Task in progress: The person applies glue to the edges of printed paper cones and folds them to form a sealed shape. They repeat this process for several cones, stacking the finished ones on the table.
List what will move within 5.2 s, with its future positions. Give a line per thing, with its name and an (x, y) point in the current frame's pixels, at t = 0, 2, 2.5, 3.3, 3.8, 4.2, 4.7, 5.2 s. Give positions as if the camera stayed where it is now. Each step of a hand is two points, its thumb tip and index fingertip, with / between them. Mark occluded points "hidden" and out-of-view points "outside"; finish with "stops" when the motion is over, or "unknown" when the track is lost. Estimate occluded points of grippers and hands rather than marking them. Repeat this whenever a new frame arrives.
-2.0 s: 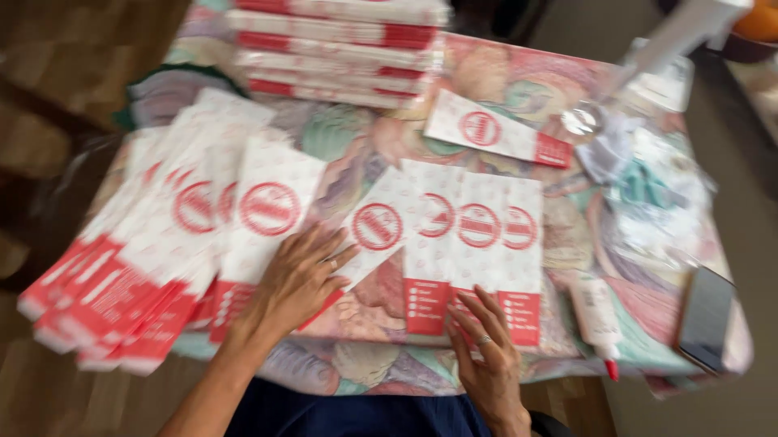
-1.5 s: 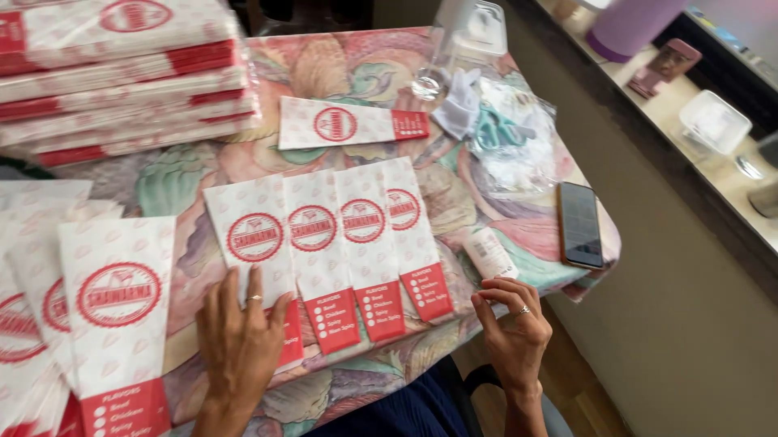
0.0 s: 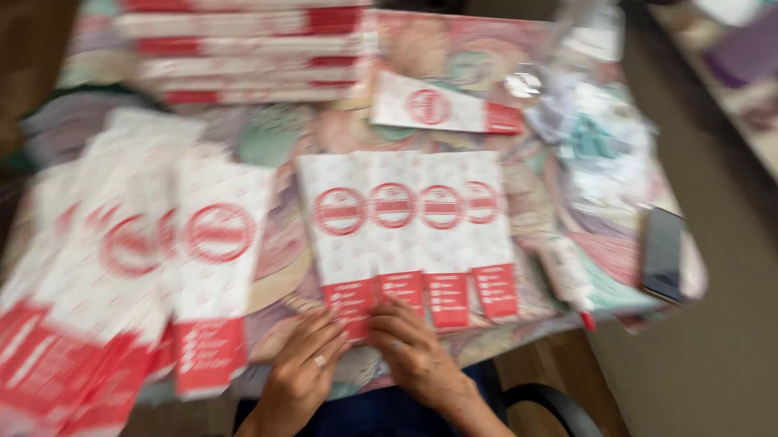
white and red shawarma paper cone: (216, 265) hidden hidden (221, 271) (279, 231) (281, 240) (286, 250) (287, 249)
white and red shawarma paper cone: (167, 260) hidden hidden (167, 271) (196, 253) (197, 262) stops

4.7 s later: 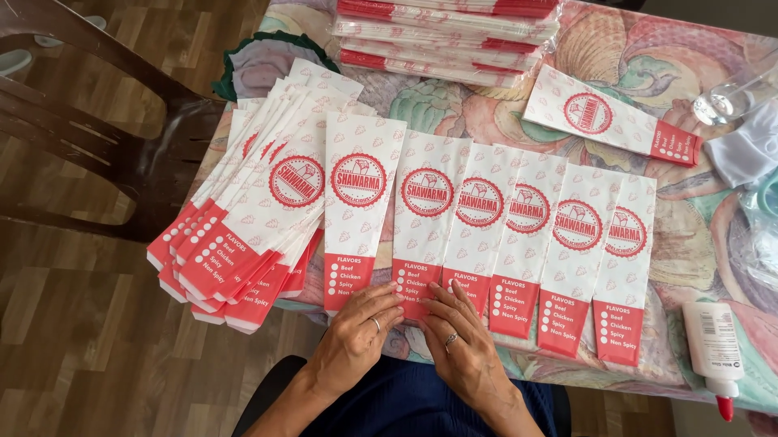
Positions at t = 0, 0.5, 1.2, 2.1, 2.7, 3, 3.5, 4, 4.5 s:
white and red shawarma paper cone: (355, 210) (355, 210) (355, 210) (376, 214) stops
white glue bottle with red tip: (715, 348) (715, 348) (715, 348) (715, 348) (715, 348) (715, 348) (715, 348) (699, 340) (732, 399)
left hand: (402, 317)/(404, 308) (402, 308)/(403, 304) (375, 304)/(392, 288) (339, 312)/(344, 297) (347, 301)/(346, 296) (350, 296)/(348, 290) (337, 296)/(356, 277) (575, 335)/(588, 320) (609, 341)/(610, 338)
right hand: (420, 325)/(422, 321) (419, 314)/(424, 319) (426, 317)/(417, 307) (349, 328)/(353, 309) (360, 309)/(363, 312) (366, 302)/(364, 304) (443, 312)/(439, 297) (707, 355)/(712, 343) (733, 408)/(767, 396)

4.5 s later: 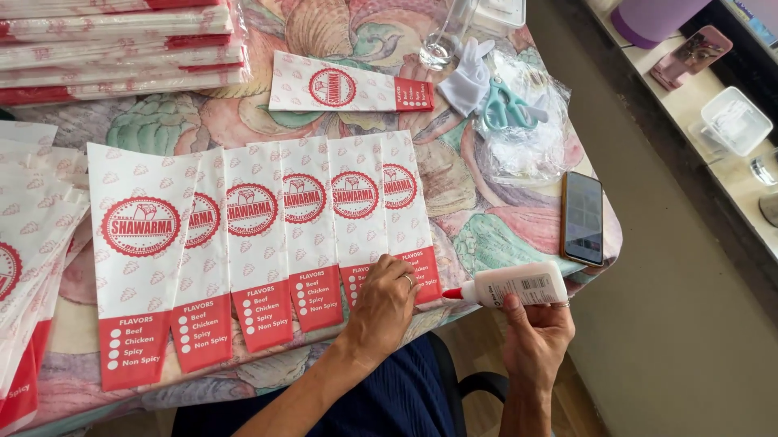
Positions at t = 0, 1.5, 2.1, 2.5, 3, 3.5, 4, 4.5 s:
white glue bottle with red tip: (515, 288) (511, 294) (500, 292) (491, 297) (410, 309) (442, 308) (466, 302) (427, 303)
left hand: (417, 286)/(417, 283) (427, 302)/(415, 279) (401, 284)/(415, 277) (372, 295)/(369, 290) (365, 331)/(364, 298) (369, 310)/(364, 294) (367, 301)/(372, 280) (318, 314)/(316, 308)
right hand: (510, 297)/(531, 275) (499, 306)/(525, 286) (491, 304)/(512, 287) (487, 310)/(508, 285) (404, 324)/(419, 304) (433, 323)/(460, 298) (459, 317)/(480, 296) (419, 318)/(445, 291)

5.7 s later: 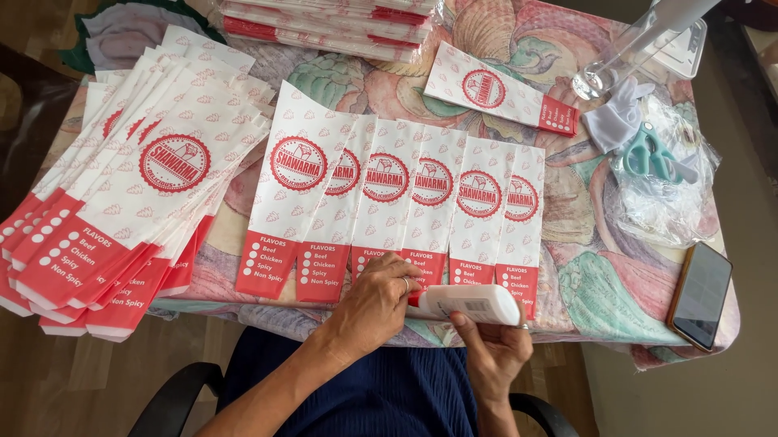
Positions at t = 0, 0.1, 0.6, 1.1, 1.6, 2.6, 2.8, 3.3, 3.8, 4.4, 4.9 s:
white glue bottle with red tip: (468, 303) (464, 303) (482, 301) (406, 296) (438, 301) (378, 291) (350, 286) (383, 292) (415, 292) (314, 276) (334, 272)
left hand: (408, 288)/(423, 283) (404, 285)/(423, 281) (374, 291)/(373, 283) (353, 314)/(366, 289) (366, 294)/(370, 283) (298, 304)/(316, 284) (293, 311)/(314, 282) (312, 290)/(315, 281) (281, 285)/(308, 284) (230, 291)/(254, 273) (248, 290)/(258, 271)
right hand: (457, 317)/(476, 301) (454, 316)/(477, 300) (472, 315)/(497, 295) (399, 312)/(424, 291) (426, 316)/(454, 293) (365, 308)/(391, 285) (341, 304)/(368, 288) (371, 308)/(398, 282) (402, 305)/(429, 278) (301, 293)/(327, 272) (324, 290)/(347, 268)

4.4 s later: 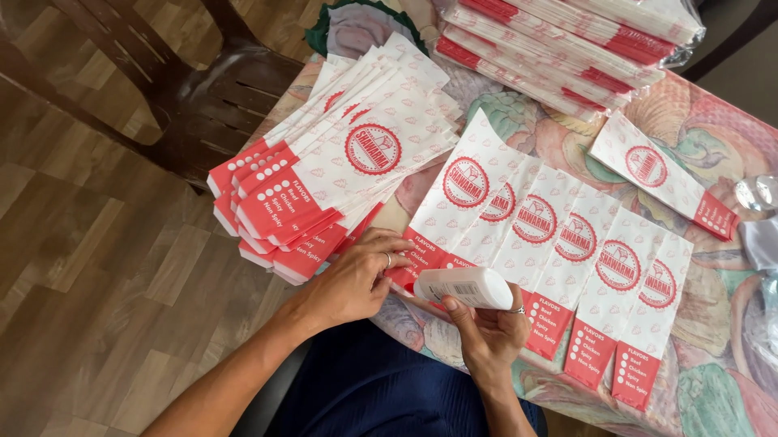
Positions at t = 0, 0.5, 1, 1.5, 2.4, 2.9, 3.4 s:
white glue bottle with red tip: (462, 288) (482, 291) (489, 289) (482, 292) (474, 291) (445, 281) (449, 280)
left hand: (387, 274)/(411, 266) (397, 278)/(410, 265) (387, 280)/(387, 282) (393, 284)/(394, 283) (400, 277)/(389, 274) (380, 267)/(398, 266) (376, 267)/(409, 252)
right hand: (447, 299)/(474, 289) (468, 304)/(494, 292) (477, 301)/(510, 284) (470, 305)/(503, 289) (462, 303)/(495, 287) (432, 294)/(466, 281) (436, 294)/(463, 280)

